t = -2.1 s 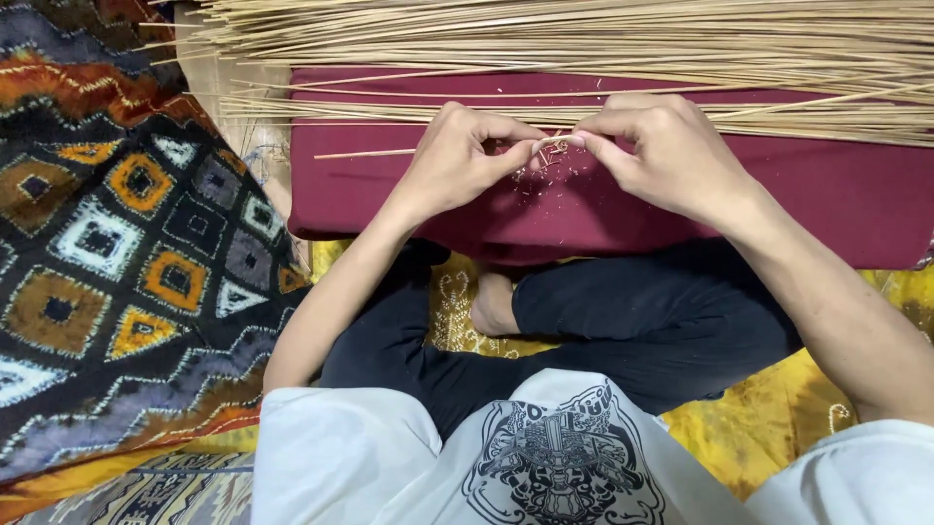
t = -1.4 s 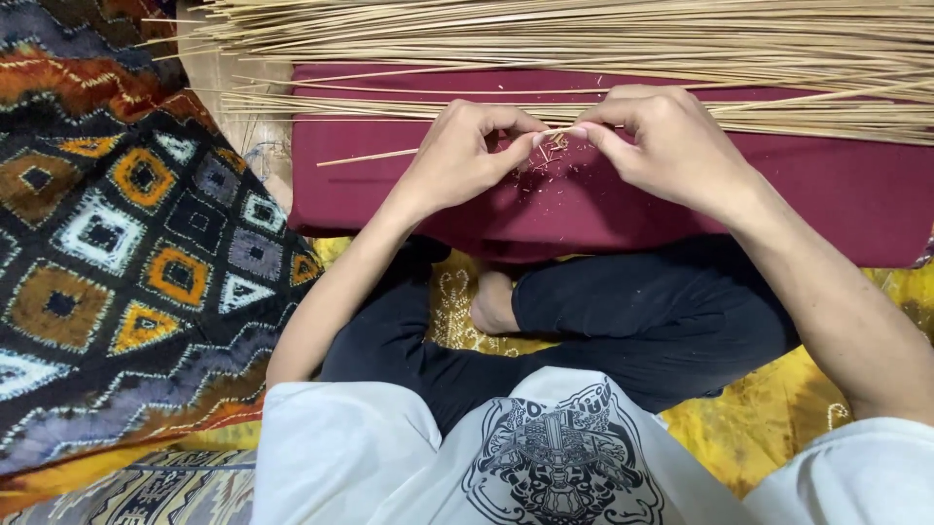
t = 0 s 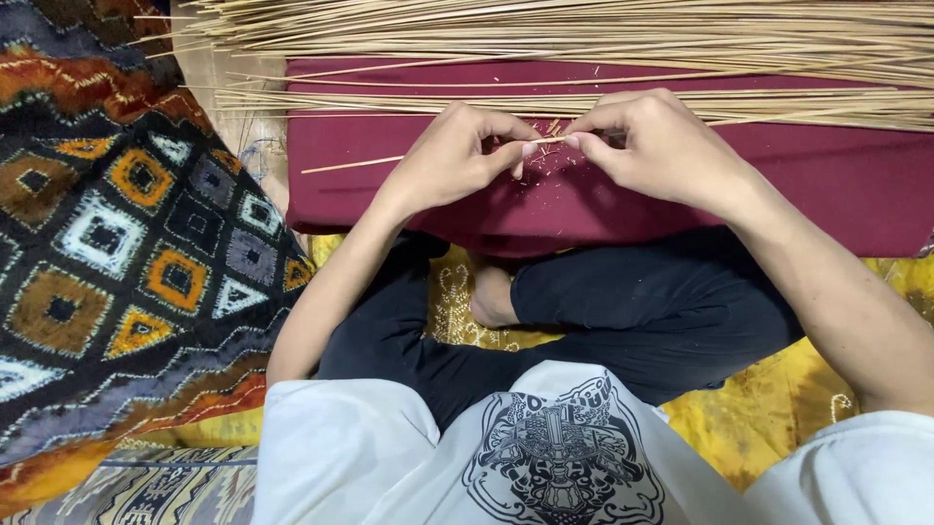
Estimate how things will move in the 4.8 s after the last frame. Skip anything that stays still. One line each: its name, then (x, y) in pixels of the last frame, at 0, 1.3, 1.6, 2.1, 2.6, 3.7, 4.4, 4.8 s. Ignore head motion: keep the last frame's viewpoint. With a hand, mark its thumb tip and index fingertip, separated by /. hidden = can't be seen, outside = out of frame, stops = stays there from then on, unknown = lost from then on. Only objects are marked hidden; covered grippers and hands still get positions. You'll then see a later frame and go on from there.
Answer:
thin bamboo stick: (718, 122) (755, 137) (787, 150) (831, 132) (840, 133) (787, 131) (721, 128) (717, 102)
left hand: (527, 148)/(542, 152) (526, 138)/(527, 144) (492, 124)/(491, 132) (526, 148)/(515, 162) (500, 142)/(498, 148) (413, 77)/(418, 59) (475, 103)/(479, 93) (478, 104)/(481, 93)
right hand: (582, 141)/(571, 136) (570, 140)/(564, 136) (586, 135)/(578, 127) (567, 147)/(560, 142) (566, 145)/(562, 140) (569, 103)/(548, 87) (552, 117)/(542, 103) (566, 107)/(552, 93)

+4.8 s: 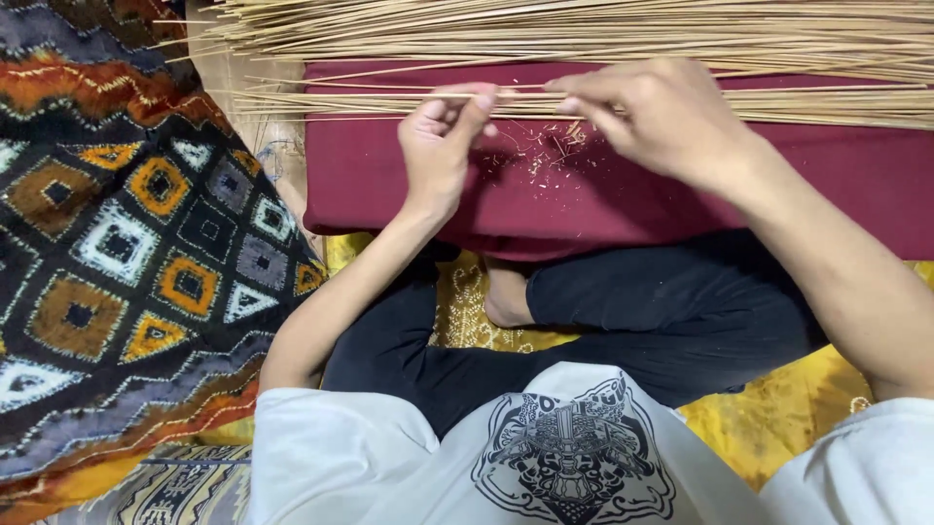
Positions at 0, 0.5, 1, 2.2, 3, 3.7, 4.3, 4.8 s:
thin bamboo stick: (733, 96) (701, 80) (636, 99) (538, 97) (430, 116) (365, 123) (313, 136) (274, 141)
left hand: (488, 101)/(491, 90) (490, 106)/(491, 97) (523, 117)/(525, 107) (510, 112)/(513, 104) (509, 113)/(523, 98) (528, 110)/(546, 95) (548, 111)/(572, 101) (543, 106)/(563, 95)
right hand: (577, 103)/(563, 89) (590, 90)/(584, 85) (577, 114)/(566, 101) (609, 98)/(599, 86) (614, 111)/(610, 99) (619, 101)/(619, 89) (612, 114)/(612, 107) (658, 101)/(650, 89)

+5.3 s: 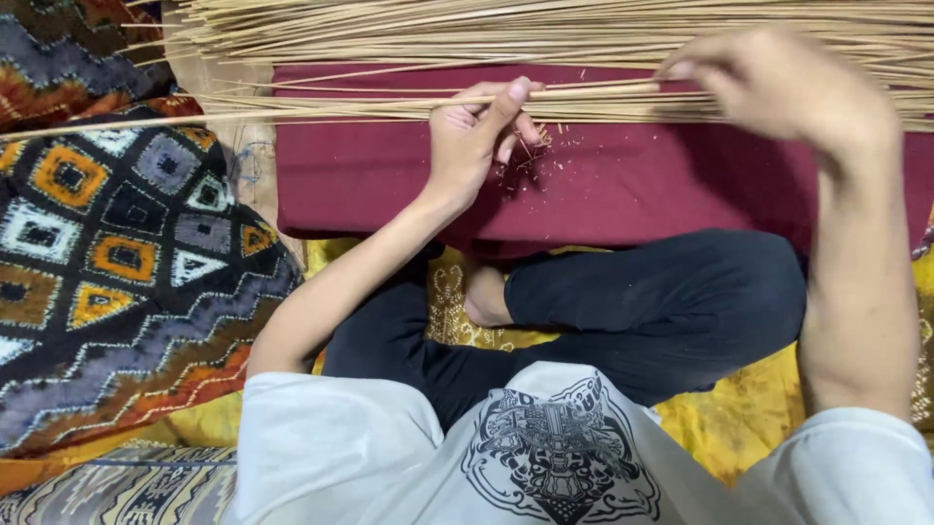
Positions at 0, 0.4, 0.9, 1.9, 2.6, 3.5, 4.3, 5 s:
thin bamboo stick: (255, 115) (333, 127) (341, 117) (545, 128) stops
thin bamboo stick: (569, 83) (569, 83) (569, 83) (569, 83) (564, 79) (559, 77) (421, 133) (354, 151)
left hand: (517, 90)/(537, 90) (535, 100)/(560, 94) (462, 111)/(464, 95) (500, 131)/(504, 125) (517, 105)/(514, 65) (515, 92)/(518, 75) (529, 125)/(539, 120) (524, 127)/(530, 136)
right hand: (706, 73)/(675, 68) (620, 108)/(597, 87) (715, 104)/(678, 90) (653, 127)/(671, 108) (620, 74)/(624, 64) (659, 73)/(626, 63) (596, 121)/(576, 128) (606, 98)/(588, 95)

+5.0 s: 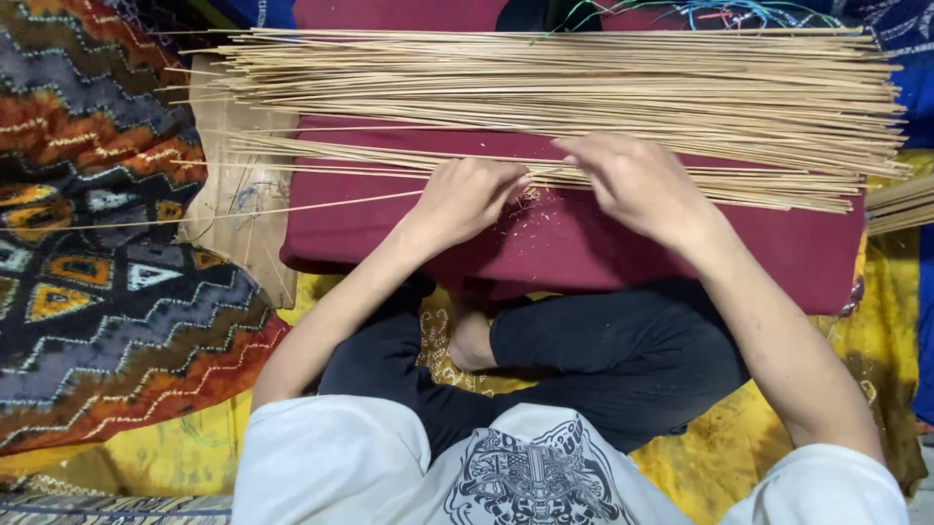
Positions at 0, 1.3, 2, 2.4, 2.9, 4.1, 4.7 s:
thin bamboo stick: (365, 198) (388, 192) (418, 188) (470, 171) (468, 171) (470, 183) (512, 174)
left hand: (513, 182)/(517, 191) (526, 187)/(527, 191) (518, 187)/(522, 199) (501, 166)/(512, 168) (492, 169)/(503, 168) (519, 180)/(525, 169) (511, 173)/(514, 179)
right hand: (585, 162)/(569, 157) (579, 188)/(567, 187) (569, 194)/(556, 198) (580, 163)/(574, 158) (591, 169)/(578, 163) (572, 170)/(565, 166) (582, 176)/(570, 178)

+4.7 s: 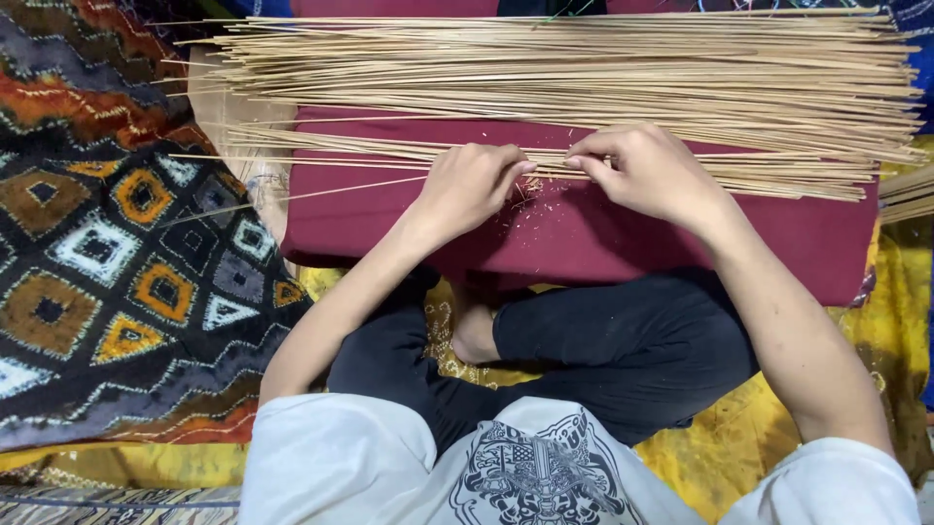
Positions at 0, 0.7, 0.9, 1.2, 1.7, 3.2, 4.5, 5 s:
thin bamboo stick: (518, 166) (545, 177) (548, 178) (585, 174) (618, 166) (626, 170) (652, 167) (652, 170)
right hand: (590, 168)/(577, 170) (583, 185)/(566, 183) (588, 177)/(578, 179) (583, 174)/(569, 174) (586, 170)/(567, 161) (582, 179)/(569, 165) (586, 172)/(570, 166) (575, 176)/(564, 171)

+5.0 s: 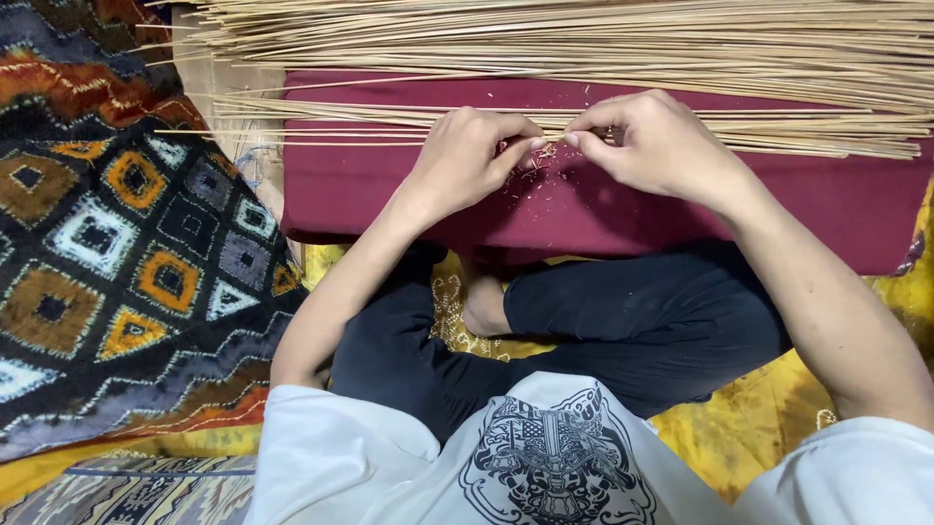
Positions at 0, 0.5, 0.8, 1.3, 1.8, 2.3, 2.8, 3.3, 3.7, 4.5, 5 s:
thin bamboo stick: (671, 133) (680, 139) (709, 130) (738, 150) (782, 152) (799, 161) (821, 175) (829, 164) (816, 170) (816, 156) (807, 153)
left hand: (533, 140)/(536, 142) (522, 154)/(533, 159) (522, 135)/(528, 139) (528, 163)/(531, 174) (497, 152)/(509, 151) (522, 169)/(529, 173) (503, 156)/(515, 155) (454, 80)/(473, 79) (499, 92)/(502, 80) (466, 75)/(467, 64) (540, 125)/(541, 112)
right hand: (585, 142)/(574, 137) (586, 154)/(574, 154) (594, 137)/(584, 130) (581, 166)/(567, 163) (592, 155)/(577, 157) (571, 171)/(567, 179) (585, 161)/(578, 170) (596, 122)/(576, 123) (572, 127)/(553, 130) (607, 105)/(598, 95) (590, 125)/(573, 113)

